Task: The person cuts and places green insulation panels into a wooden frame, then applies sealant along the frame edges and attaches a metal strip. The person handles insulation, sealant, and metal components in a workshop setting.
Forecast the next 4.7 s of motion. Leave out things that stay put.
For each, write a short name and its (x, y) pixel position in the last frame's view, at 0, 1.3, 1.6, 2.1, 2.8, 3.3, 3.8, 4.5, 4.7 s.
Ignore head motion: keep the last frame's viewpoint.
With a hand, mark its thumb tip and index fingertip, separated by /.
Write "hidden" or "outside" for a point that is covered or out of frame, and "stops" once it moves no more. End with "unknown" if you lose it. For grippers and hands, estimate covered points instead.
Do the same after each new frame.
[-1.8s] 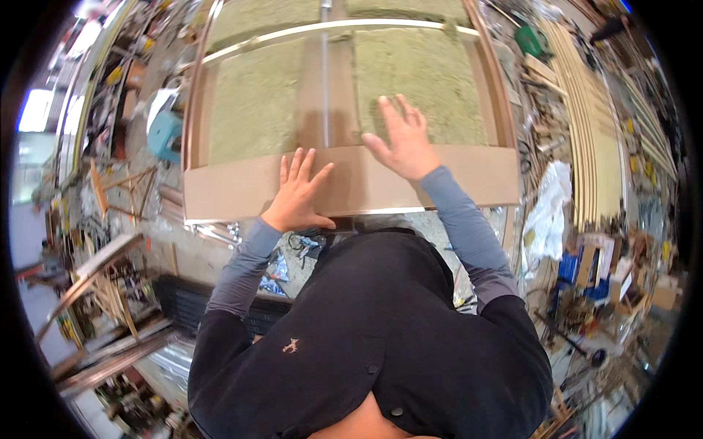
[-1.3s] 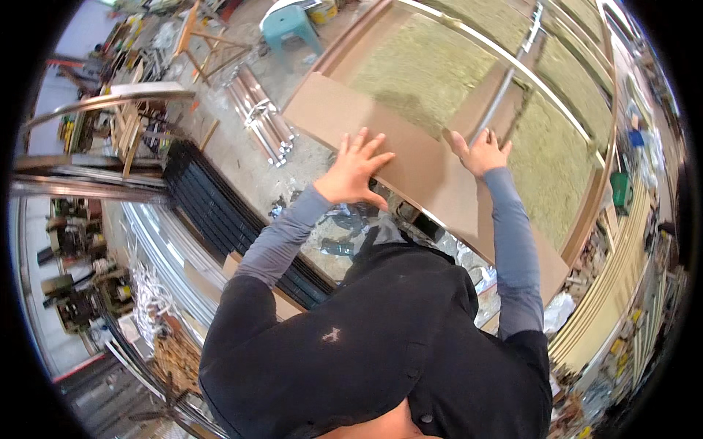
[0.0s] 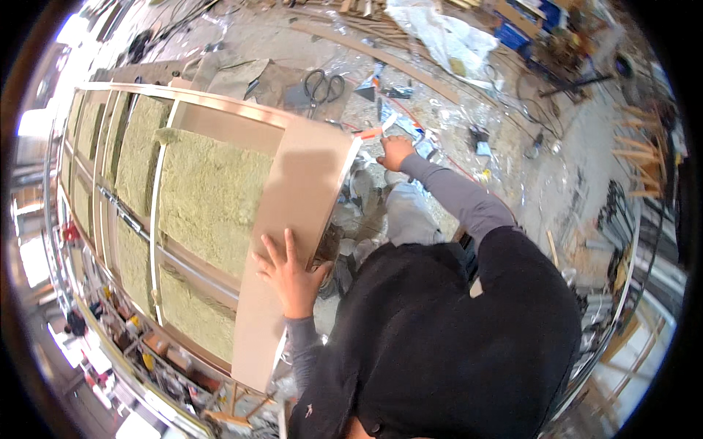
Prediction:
orange caulking gun with blue sealant tube: hidden (438, 105) (456, 106) (442, 74) outside (198, 206) (227, 347) (218, 358) (227, 354)
left hand: (320, 266)/(283, 234) (323, 253)/(272, 216) (324, 252)/(275, 222) (289, 345)/(245, 325) (308, 277)/(255, 255) (288, 266)/(250, 251) (228, 368)/(225, 359) (227, 372)/(223, 360) (237, 373)/(233, 359)
right hand: (381, 160)/(386, 144) (441, 105)/(438, 101) (473, 97)/(473, 104) (452, 58)/(444, 65) (280, 209)/(284, 200) (296, 197)/(287, 191) (232, 332)/(234, 326) (216, 359)/(220, 341) (215, 347)/(222, 330)

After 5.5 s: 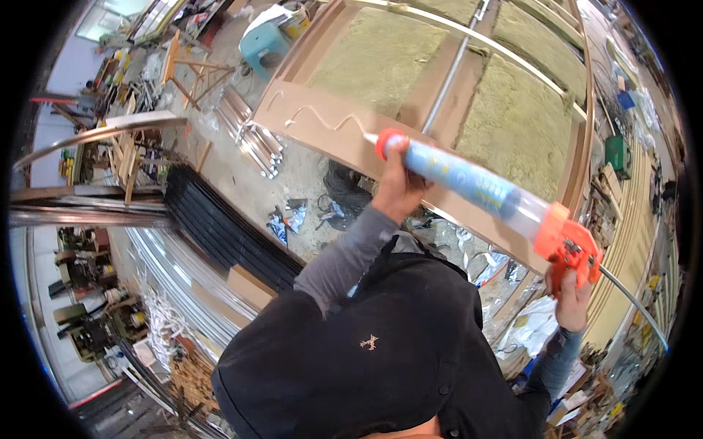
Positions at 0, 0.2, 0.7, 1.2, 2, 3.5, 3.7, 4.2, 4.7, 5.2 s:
orange caulking gun with blue sealant tube: (489, 192) (514, 225) (569, 279) (582, 331) (561, 316) (547, 382) (532, 342) (495, 254) (505, 248) (462, 263)
left hand: (403, 138)/(426, 145) (434, 159)/(455, 167) (523, 207)/(536, 221) (562, 265)/(566, 277) (537, 260)/(539, 272) (532, 329)/(535, 322) (506, 295)/(507, 288) (339, 308)/(332, 307) (341, 356)/(340, 355) (368, 355)/(373, 355)
right hand: (571, 271)/(557, 255) (584, 306)/(580, 277) (596, 361)/(597, 340) (594, 396)/(603, 378) (581, 387)/(587, 370) outside/(534, 425) (525, 353)/(529, 347) (491, 256)/(491, 260) (498, 265)/(502, 263) (470, 266)/(475, 262)

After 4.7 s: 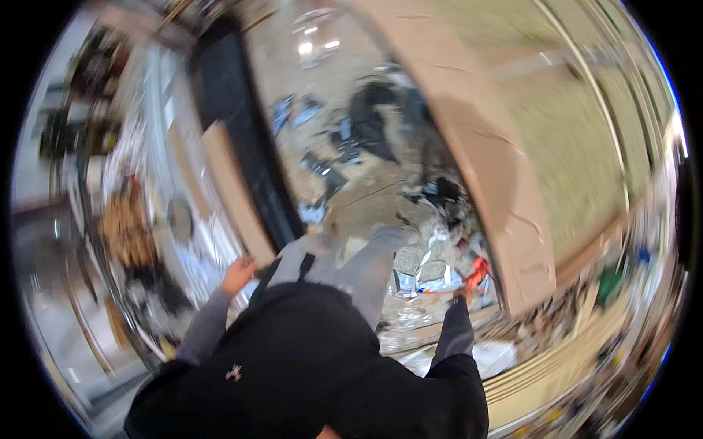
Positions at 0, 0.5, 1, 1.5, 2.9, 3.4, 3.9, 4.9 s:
orange caulking gun with blue sealant tube: (476, 274) (444, 252) hidden hidden hidden hidden hidden hidden
stainless steel strip with printed blue film: hidden (212, 273) (222, 288) (224, 285) (211, 285) (204, 283) (163, 259) (530, 247)
left hand: (257, 263)/(257, 262) (285, 285)/(289, 288) (273, 282)/(267, 299) (266, 277)/(258, 293) (265, 279)/(262, 295) (287, 274)/(284, 297) (251, 283)/(262, 271) (401, 152)/(413, 119)
right hand: (460, 285)/(463, 287) (439, 261)/(446, 262) (409, 199)/(423, 195) (355, 213)/(371, 212) (314, 226)/(324, 223) (262, 278)/(274, 271) (239, 250)/(250, 237) (545, 326)/(562, 328)

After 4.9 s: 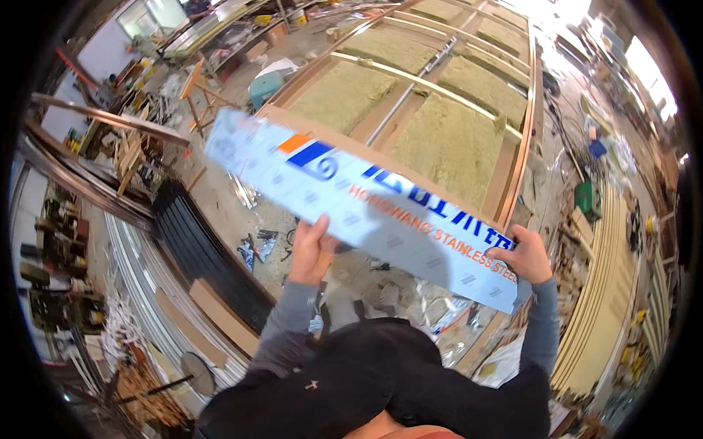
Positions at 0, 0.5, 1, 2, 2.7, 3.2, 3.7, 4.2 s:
stainless steel strip with printed blue film: (362, 203) (440, 133) (438, 143) (536, 173) (560, 178) (584, 188) stops
left hand: (324, 219)/(324, 200) (423, 140)/(424, 136) (450, 150)/(446, 146) (565, 223)/(568, 217) (578, 223)/(579, 220) (574, 217)/(573, 213) (578, 221)/(579, 218) (574, 221)/(568, 218)
right hand: (490, 253)/(510, 245) (530, 186)/(541, 194) (519, 189)/(530, 194) (587, 233)/(570, 208) (600, 238)/(575, 204) stops

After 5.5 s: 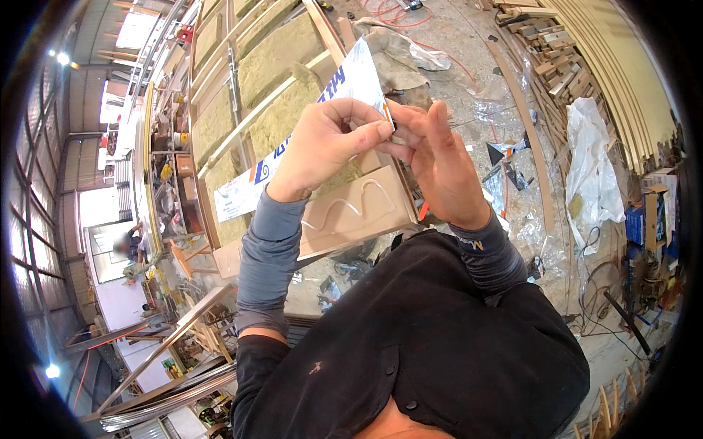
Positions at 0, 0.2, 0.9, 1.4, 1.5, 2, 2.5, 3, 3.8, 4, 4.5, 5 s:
stainless steel strip with printed blue film: (346, 86) (347, 84) (287, 146) (282, 155) (279, 157) (285, 156) (289, 162) (328, 170) (239, 193) (242, 196) (186, 260) (212, 340)
left hand: (386, 128)/(385, 130) (386, 128)/(383, 129) (391, 133)/(388, 134) (387, 138)/(384, 138) (386, 139)/(384, 140) (388, 141)/(385, 140) (381, 105)/(374, 96) (365, 96)/(368, 87) (357, 164)/(342, 166) (332, 198)/(320, 199) (266, 302)/(260, 303) (256, 374)/(267, 366)

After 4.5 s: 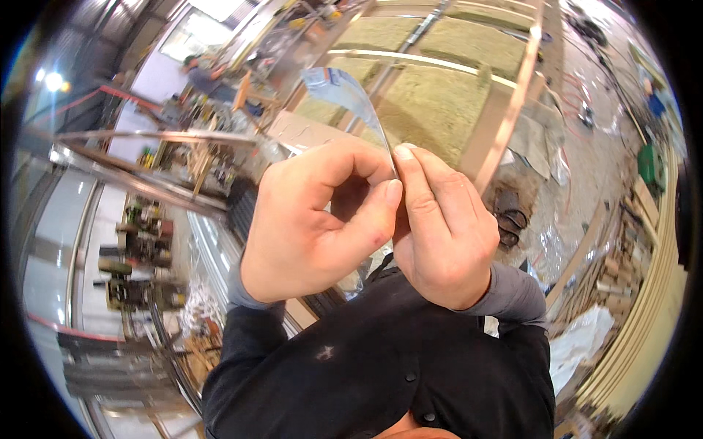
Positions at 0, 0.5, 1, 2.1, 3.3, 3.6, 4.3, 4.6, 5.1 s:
stainless steel strip with printed blue film: (357, 101) (303, 170) (315, 179) (350, 133) (364, 121) (362, 105) (374, 108) (384, 106) (371, 89)
left hand: (390, 192)/(380, 187) (328, 232)/(329, 234) (330, 226)/(334, 228) (390, 188)/(387, 201) (420, 183)/(414, 193) (413, 165)/(411, 170) (399, 156)/(386, 163) (404, 146)/(387, 158) (412, 136)/(405, 137)
right hand: (405, 199)/(409, 152) (369, 232)/(345, 185) (369, 230)/(345, 183) (403, 200)/(400, 153) (420, 191)/(424, 148) (426, 180)/(427, 138) (414, 193)/(409, 132) (416, 188)/(412, 130) (425, 168)/(422, 119)

